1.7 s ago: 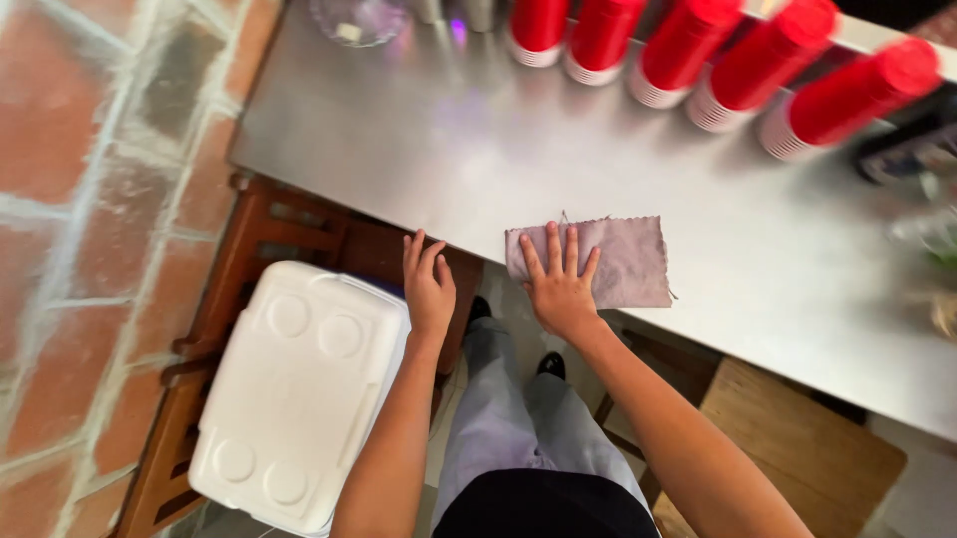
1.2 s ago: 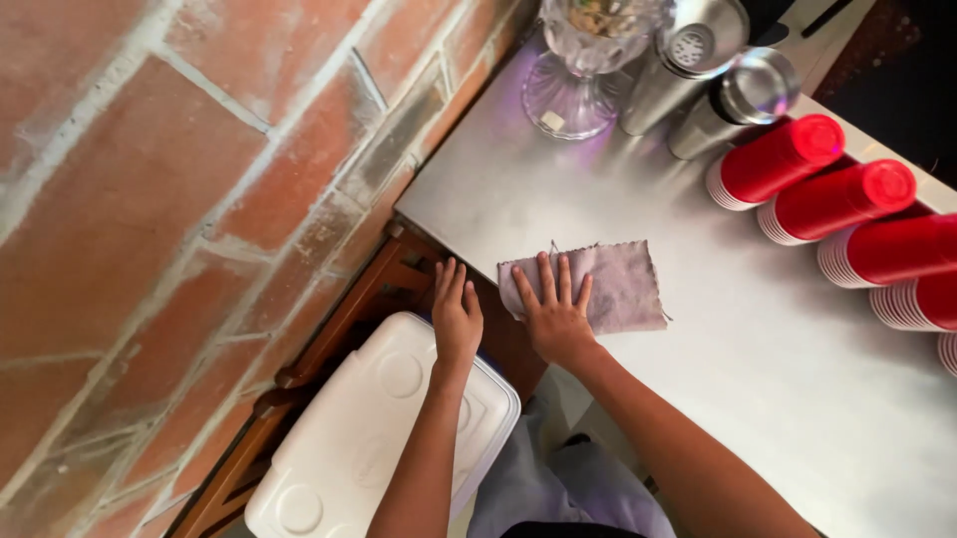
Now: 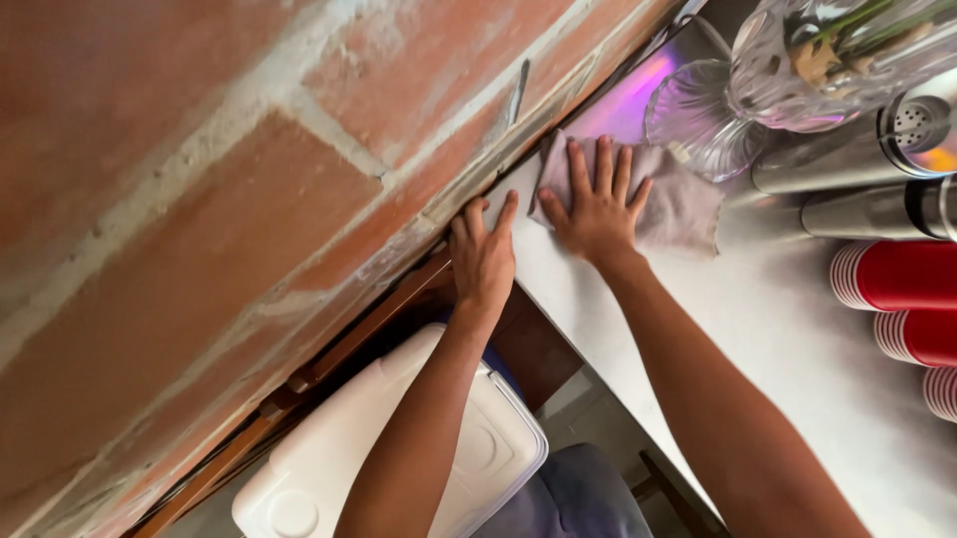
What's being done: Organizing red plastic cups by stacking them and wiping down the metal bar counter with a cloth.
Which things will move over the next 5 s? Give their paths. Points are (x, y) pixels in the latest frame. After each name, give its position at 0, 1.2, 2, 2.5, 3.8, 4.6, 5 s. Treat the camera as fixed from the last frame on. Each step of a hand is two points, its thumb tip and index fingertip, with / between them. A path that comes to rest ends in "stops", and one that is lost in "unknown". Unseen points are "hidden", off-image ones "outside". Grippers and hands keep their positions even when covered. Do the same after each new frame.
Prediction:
mauve cleaning cloth: (631, 196) (699, 239) (790, 482) outside outside stops
pale liquor bottle with white cap and black-yellow label: hidden hidden hidden outside outside outside (802, 452)
left hand: (502, 231)/(512, 197) (555, 226)/(560, 203) (711, 414)/(730, 401) outside outside outside (812, 487)/(810, 414)
right hand: (543, 197)/(579, 146) (607, 243)/(634, 197) (719, 443)/(768, 416) outside outside outside (729, 448)/(799, 409)

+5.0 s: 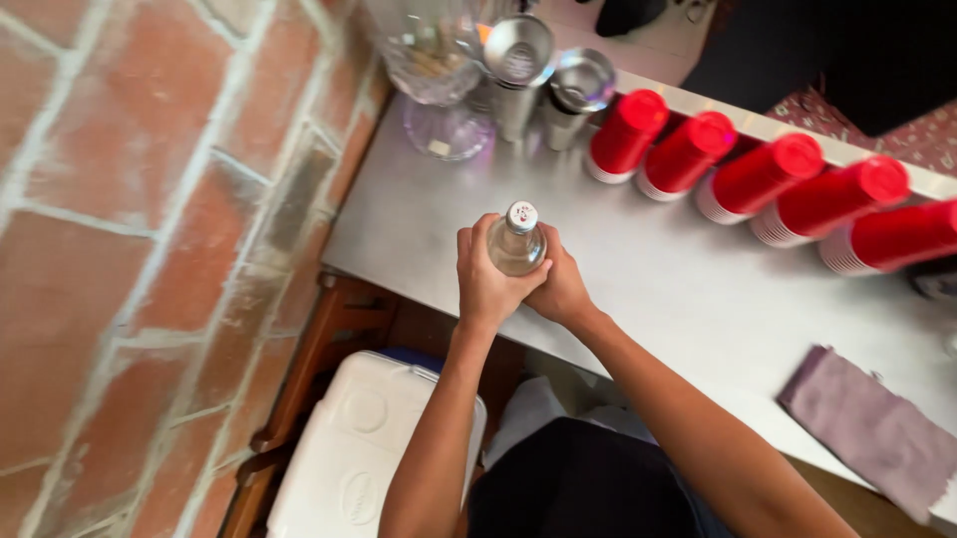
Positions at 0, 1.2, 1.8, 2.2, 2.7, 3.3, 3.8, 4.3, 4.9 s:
pale liquor bottle with white cap and black-yellow label: (517, 244) (444, 175) stops
short clear glass tumbler: (946, 335) (946, 335) (946, 335) (946, 335) (915, 342) (800, 321) (567, 257) (505, 207) (505, 162)
small shot glass with yellow logo: hidden hidden hidden hidden outside (850, 328) (596, 254) (566, 229) (551, 183)
left hand: (549, 266)/(500, 215) (490, 234)/(490, 234) (815, 317)/(824, 307) (955, 381)/outside outside (814, 340)/(835, 282) (582, 282)/(566, 226) (535, 221)/(485, 182) (533, 175)/(482, 149)
right hand: (503, 279)/(529, 223) (522, 234)/(549, 195) (823, 341)/(842, 328) outside outside (829, 329)/(848, 307) (602, 257)/(606, 255) (578, 228)/(579, 232) (559, 188)/(562, 191)

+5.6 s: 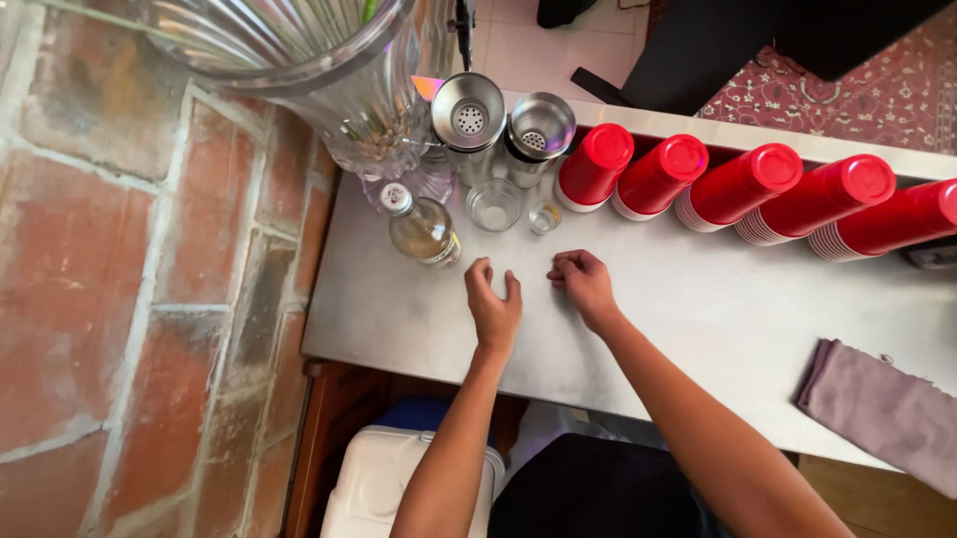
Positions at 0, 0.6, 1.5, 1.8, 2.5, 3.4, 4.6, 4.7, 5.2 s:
small green bottle with yellow cap: outside outside outside outside outside (548, 323) (410, 300) (410, 298) (406, 293)
brown liquor bottle with white cap: outside outside outside outside outside (650, 315) (503, 262) (503, 259) (494, 253)
left hand: (508, 272)/(485, 255) (649, 278)/(650, 267) outside outside outside (583, 337)/(548, 307) (439, 306)/(395, 284) (439, 305)/(396, 282) (450, 323)/(439, 329)
right hand: (564, 258)/(557, 257) (678, 291)/(675, 278) outside outside outside (610, 340)/(640, 286) (498, 299)/(506, 235) (497, 298)/(505, 233) (527, 296)/(536, 244)

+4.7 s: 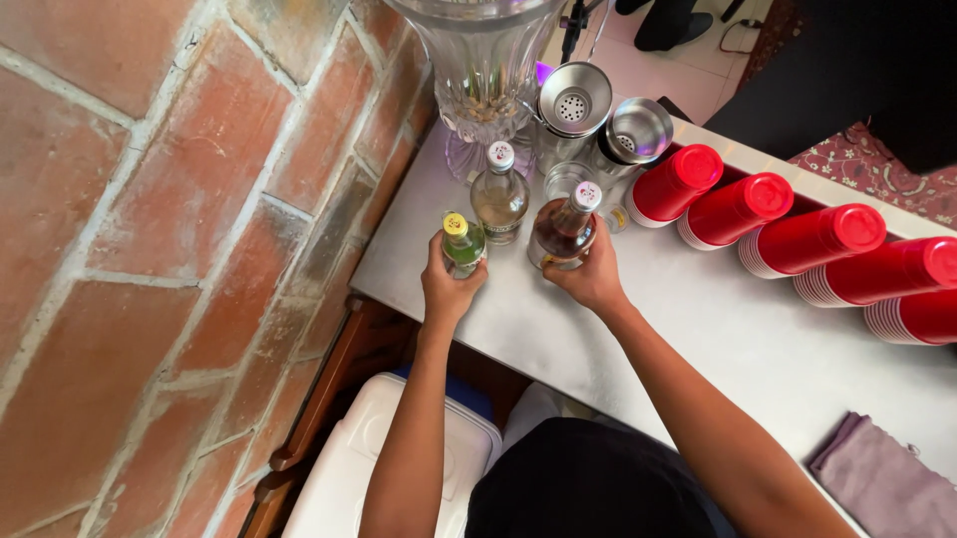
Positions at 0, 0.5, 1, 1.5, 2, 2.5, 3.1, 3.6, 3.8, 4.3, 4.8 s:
short clear glass tumbler: (564, 181) (564, 181) (564, 181) (564, 181) (570, 184) (598, 201) (653, 259) (663, 266) (646, 268) (635, 268) (633, 269)
small shot glass with yellow logo: (613, 215) (613, 215) (603, 218) (653, 229) (655, 213) (659, 242) (678, 282) (675, 286) (703, 274) (635, 261) (622, 267)
left hand: (485, 261)/(451, 228) (487, 284)/(474, 287) (593, 276)/(589, 274) (619, 242)/(605, 216) (603, 221)/(575, 193) (611, 234)/(604, 222) (634, 292)/(633, 276) (657, 294)/(618, 242) (648, 292)/(614, 249) (639, 297)/(606, 250) (635, 299)/(603, 247)
right hand: (544, 269)/(571, 210) (569, 280)/(593, 233) (602, 245)/(601, 219) (653, 249)/(654, 239) (656, 233)/(657, 222) (659, 263)/(658, 251) (680, 307)/(677, 285) (661, 306)/(666, 295) (686, 292)/(694, 275) (627, 284)/(625, 276) (614, 288)/(616, 275)

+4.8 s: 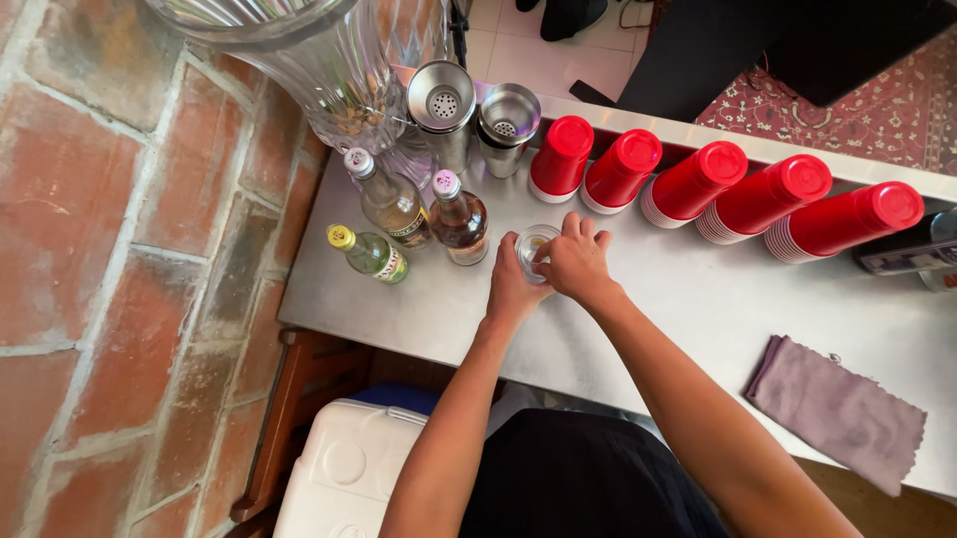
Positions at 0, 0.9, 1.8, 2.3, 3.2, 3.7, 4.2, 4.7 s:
pale liquor bottle with white cap and black-yellow label: (393, 202) (393, 202) (393, 202) (393, 202) (432, 189) (421, 205) stops
small green bottle with yellow cap: (372, 256) (372, 256) (372, 256) (372, 256) (383, 234) (376, 239) stops
brown liquor bottle with white cap: (458, 220) (464, 212) (489, 182) stops
left hand: (561, 279)/(519, 236) (478, 258)/(445, 231) (470, 270)/(462, 254) (428, 282)/(369, 260) (415, 250)/(371, 231) (454, 257)/(443, 272) (692, 245)/(672, 253) outside/(955, 296)
right hand: (541, 273)/(540, 259) (448, 253)/(477, 176) (500, 225)/(523, 192) (412, 231)/(425, 169) (413, 215)/(447, 153) (483, 257)/(474, 245) (732, 274)/(736, 259) outside

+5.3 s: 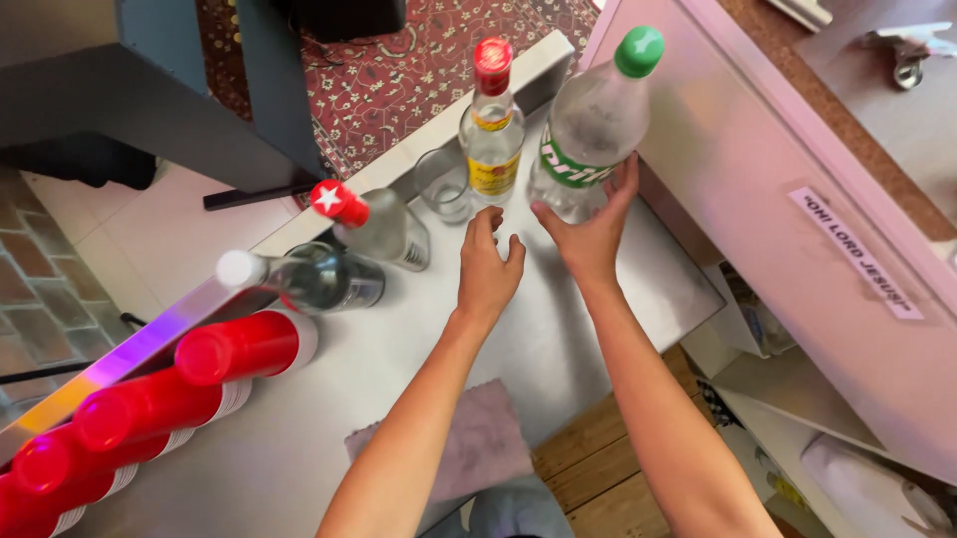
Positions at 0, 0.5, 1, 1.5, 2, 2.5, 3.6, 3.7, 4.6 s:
large plastic Sprite bottle: (591, 134) (585, 171) (478, 309) outside outside outside outside outside outside
left hand: (517, 238)/(500, 209) (541, 238)/(519, 205) (523, 332)/(472, 266) outside/(177, 490) outside outside outside outside outside
right hand: (537, 205)/(630, 156) (537, 215)/(605, 175) (490, 333)/(535, 277) (290, 533)/(251, 484) outside outside outside outside outside

